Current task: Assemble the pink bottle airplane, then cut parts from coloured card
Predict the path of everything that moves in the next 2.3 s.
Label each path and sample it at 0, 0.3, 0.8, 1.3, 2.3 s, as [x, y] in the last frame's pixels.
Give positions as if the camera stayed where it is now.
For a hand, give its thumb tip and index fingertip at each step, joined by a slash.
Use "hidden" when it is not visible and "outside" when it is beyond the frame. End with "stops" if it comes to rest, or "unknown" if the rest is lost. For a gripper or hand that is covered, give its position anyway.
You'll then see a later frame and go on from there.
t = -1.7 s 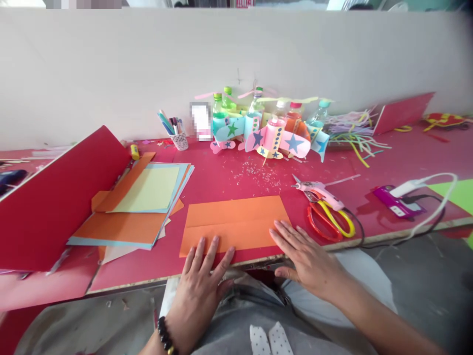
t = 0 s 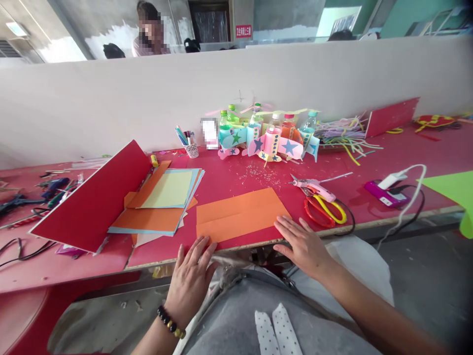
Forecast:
pink glue gun: [314, 186] [314, 186] [314, 186] [314, 186] [327, 176]
left hand: [212, 262]/[216, 244] [207, 263]/[211, 246] [203, 265]/[206, 248] [202, 266]/[204, 250] [243, 258]/[249, 243]
right hand: [276, 243]/[275, 223] [282, 237]/[284, 221] [283, 238]/[284, 221] [292, 231]/[291, 217] [325, 180]/[326, 175]

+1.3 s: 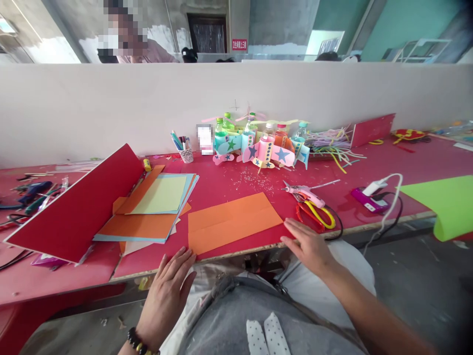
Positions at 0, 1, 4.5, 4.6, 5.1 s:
large orange card sheet: [233, 222] [235, 211] [237, 203] stops
red and yellow scissors: [308, 206] [308, 206] [309, 270] [307, 268] [304, 267]
pink glue gun: [305, 192] [317, 183] stops
left hand: [194, 275]/[197, 257] [237, 265]/[242, 249] [261, 231]/[258, 221] [261, 232]/[259, 221] [269, 249]/[267, 226]
right hand: [285, 236]/[284, 222] [315, 186]/[316, 182] [335, 263]/[305, 293] [333, 262]/[304, 291] [330, 261]/[299, 286]

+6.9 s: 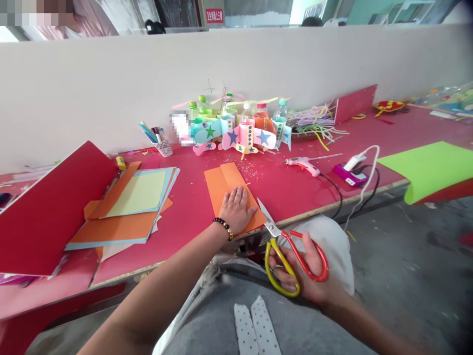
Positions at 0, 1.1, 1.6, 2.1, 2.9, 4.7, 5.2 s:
large orange card sheet: [233, 196] hidden [252, 210] [251, 215] [250, 225] [251, 238] [251, 239]
red and yellow scissors: [282, 243] [285, 237] [295, 250] [292, 238] [297, 244] [296, 240] [299, 244]
right hand: [302, 235]/[284, 255] [306, 230]/[276, 245] [323, 247]/[288, 263] [315, 232]/[289, 250] [318, 241]/[293, 255] [317, 241]/[290, 254] [319, 244]/[294, 257]

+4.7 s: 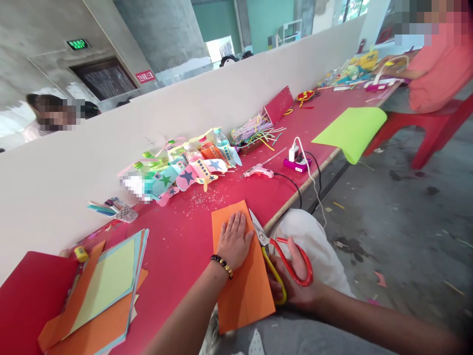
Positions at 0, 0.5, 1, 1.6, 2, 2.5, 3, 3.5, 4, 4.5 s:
large orange card sheet: [241, 266] [242, 267] [243, 267] [243, 266] [245, 268] [246, 271] [247, 273] [244, 275] [204, 262] [204, 262]
red and yellow scissors: [271, 250] [275, 250] [275, 251] [276, 247] [276, 244] [276, 242] [275, 234] [276, 227] [251, 208] [212, 202]
right hand: [289, 242]/[269, 269] [292, 243]/[273, 270] [289, 246]/[270, 271] [289, 243]/[267, 268] [288, 238]/[270, 265] [289, 235]/[265, 257] [288, 226]/[267, 248] [289, 213]/[277, 236] [265, 214]/[266, 204] [221, 214]/[221, 207]

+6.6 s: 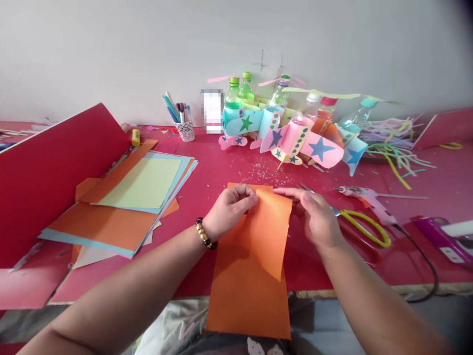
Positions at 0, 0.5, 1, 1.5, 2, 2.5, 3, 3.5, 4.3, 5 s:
orange card strip: [271, 229] [281, 203] [281, 201] [282, 202] [282, 208] [284, 210] [284, 213] [279, 203] [274, 199] [281, 203]
left hand: [261, 197]/[255, 202] [272, 214]/[267, 206] [263, 202]/[257, 203] [260, 198]/[249, 203] [261, 198]/[251, 203] [262, 199]/[251, 204] [263, 204]/[250, 206] [256, 197]/[248, 200] [253, 192]/[244, 197] [259, 194]/[256, 196]
right hand: [294, 194]/[275, 191] [302, 192]/[300, 188] [309, 202]/[308, 194] [307, 204]/[306, 198] [306, 205]/[304, 197] [318, 201]/[317, 211] [318, 199]/[318, 206] [313, 201]/[306, 212] [308, 203]/[312, 218] [308, 203]/[309, 212]

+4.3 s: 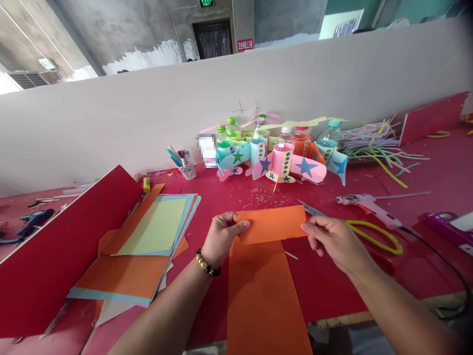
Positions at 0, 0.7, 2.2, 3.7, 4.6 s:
orange card strip: [271, 224] [279, 227] [256, 244] [237, 214] [236, 218]
red and yellow scissors: [356, 233] [356, 233] [356, 233] [342, 233] hidden
left hand: [250, 222]/[244, 227] [256, 223]/[256, 224] [269, 258]/[266, 250] [250, 223]/[250, 216] [250, 227]/[251, 218]
right hand: [304, 222]/[312, 237] [304, 223]/[308, 231] [286, 260]/[281, 273] [342, 242]/[348, 228] unknown

